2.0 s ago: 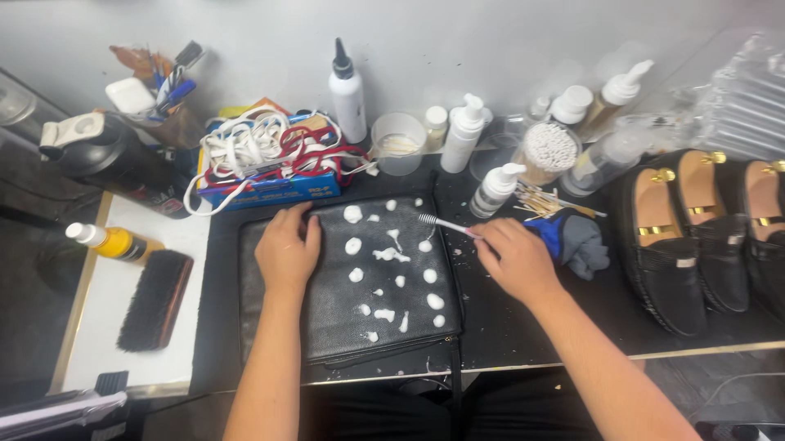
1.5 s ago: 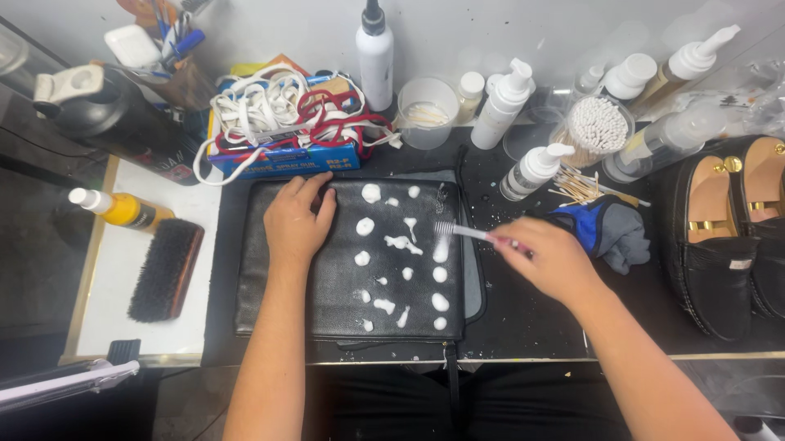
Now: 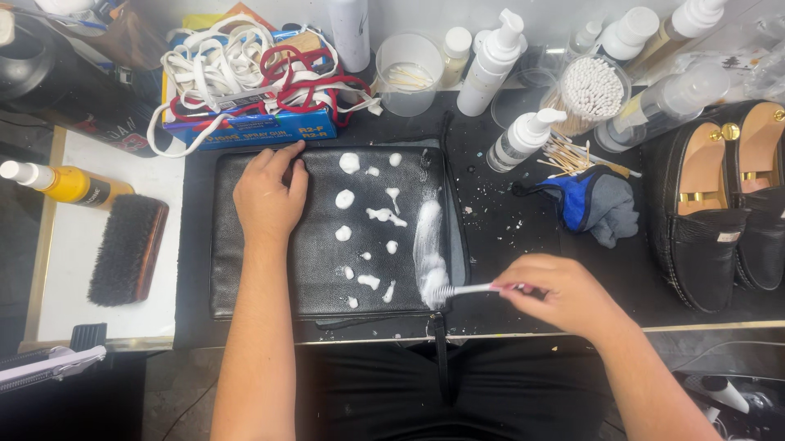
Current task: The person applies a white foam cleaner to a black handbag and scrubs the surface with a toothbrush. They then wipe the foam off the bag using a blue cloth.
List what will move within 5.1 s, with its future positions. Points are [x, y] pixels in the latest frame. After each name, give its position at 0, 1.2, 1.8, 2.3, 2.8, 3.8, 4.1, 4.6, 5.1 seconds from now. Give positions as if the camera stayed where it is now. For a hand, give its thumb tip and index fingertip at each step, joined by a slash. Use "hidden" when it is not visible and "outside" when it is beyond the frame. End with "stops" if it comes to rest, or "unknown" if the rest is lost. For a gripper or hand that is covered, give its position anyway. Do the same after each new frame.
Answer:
pink and white toothbrush: [486, 288] [470, 179] [479, 198] [456, 201] [465, 200] [446, 166] [440, 172] [453, 209] [439, 242]
right hand: [507, 296]/[498, 286] [482, 199]/[479, 183] [492, 213]/[490, 202] [468, 214]/[466, 203] [475, 221]/[468, 205] [454, 184]/[456, 173] [448, 189]/[449, 182] [468, 228]/[464, 217] [454, 255]/[452, 245]

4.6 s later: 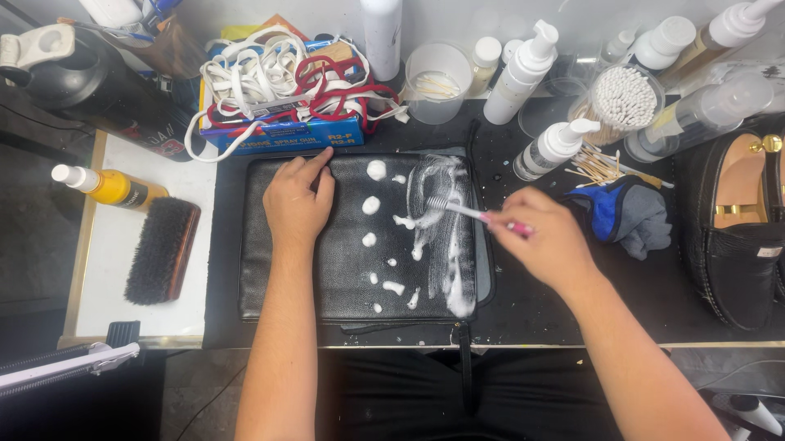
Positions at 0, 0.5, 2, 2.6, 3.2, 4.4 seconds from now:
pink and white toothbrush: [478, 214] [464, 247] [501, 232] [472, 260] [432, 273] [441, 300]
left hand: [328, 168]/[330, 149] [325, 167]/[329, 148] [260, 276]/[236, 267] [233, 241]/[230, 244] stops
right hand: [493, 235]/[490, 223] [479, 261]/[477, 251] [513, 250]/[507, 235] [489, 277]/[483, 268] [451, 287]/[447, 279] [466, 303]/[459, 295]

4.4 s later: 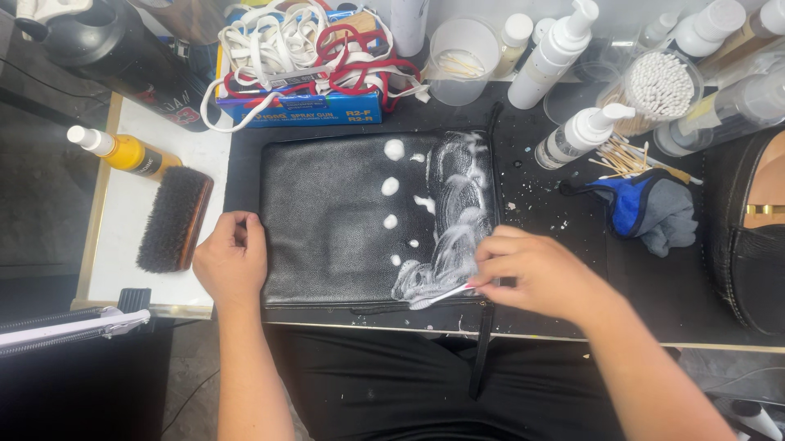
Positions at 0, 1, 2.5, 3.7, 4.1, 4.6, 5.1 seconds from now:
pink and white toothbrush: [461, 289] [463, 221] [435, 261] [429, 267] [455, 278] [470, 193] [422, 162]
right hand: [486, 294]/[480, 285] [479, 233]/[482, 226] [458, 261]/[445, 252] [458, 271]/[451, 262] [476, 281]/[467, 271] [483, 209]/[483, 199] [439, 176]/[436, 168]

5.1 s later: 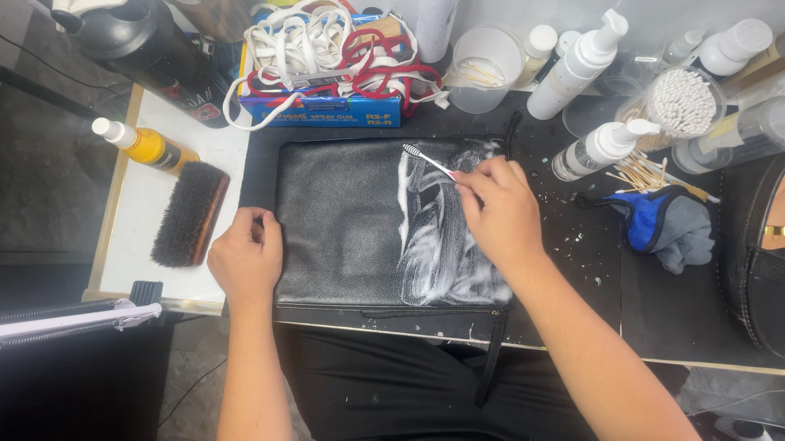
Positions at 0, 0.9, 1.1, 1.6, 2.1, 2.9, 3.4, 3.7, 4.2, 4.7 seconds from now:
pink and white toothbrush: [446, 172] [494, 161] [508, 156] [500, 155] [466, 156] [468, 203] [469, 229] [455, 254] [493, 261] [593, 252]
right hand: [462, 186]/[460, 177] [505, 180]/[505, 174] [520, 179]/[520, 171] [509, 171]/[509, 165] [479, 177]/[476, 169] [487, 206]/[487, 198] [482, 245]/[488, 241] [473, 270]/[474, 262] [506, 282]/[507, 265] [598, 245]/[618, 217]

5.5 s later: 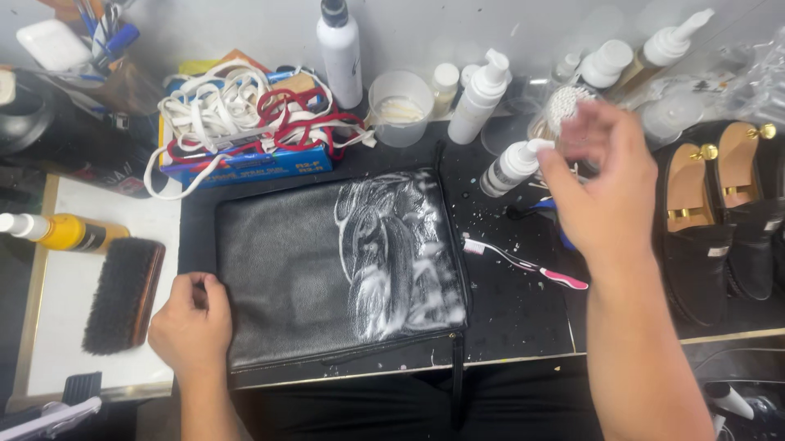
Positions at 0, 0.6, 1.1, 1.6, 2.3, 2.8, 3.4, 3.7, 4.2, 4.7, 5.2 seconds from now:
white foam pump bottle: [478, 100] [466, 107] [358, 228] [352, 229] [354, 219] [353, 208] [359, 202] [353, 228] [359, 254] [361, 281] [360, 299]
right hand: [540, 163]/[590, 111] [446, 131]/[504, 84] [362, 251]/[304, 212] [360, 254]/[309, 227] [349, 240]/[308, 208] [348, 225]/[309, 193] [357, 226]/[313, 183] [350, 249]/[307, 214] [359, 279]/[311, 244] [361, 303]/[315, 276] [357, 326]/[311, 311]

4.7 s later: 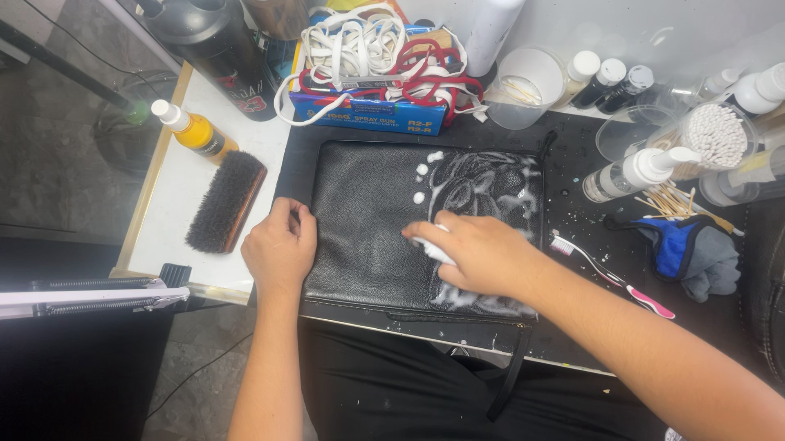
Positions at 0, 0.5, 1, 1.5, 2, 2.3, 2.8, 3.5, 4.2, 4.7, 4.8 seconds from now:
white foam pump bottle: [444, 250] [441, 268] [478, 236] [449, 248] [443, 259] [441, 272] [442, 277] [451, 214] [516, 188] [613, 97] [618, 96]
left hand: [303, 209]/[300, 215] [304, 208]/[301, 214] [305, 209]/[301, 214] [303, 208]/[300, 213] [303, 207]/[300, 213] [303, 208]/[300, 213] [304, 208]/[300, 213] [303, 211]/[299, 217] [296, 210]/[292, 211] [327, 213]/[305, 196] [328, 212]/[304, 194]
right hand: [446, 271]/[408, 233] [439, 292]/[400, 265] [462, 266]/[463, 187] [453, 273]/[414, 236] [446, 284]/[407, 260] [451, 297]/[397, 274] [450, 301]/[407, 280] [453, 240]/[419, 203] [508, 214]/[543, 130] [583, 117]/[673, 31] [585, 121]/[676, 33]

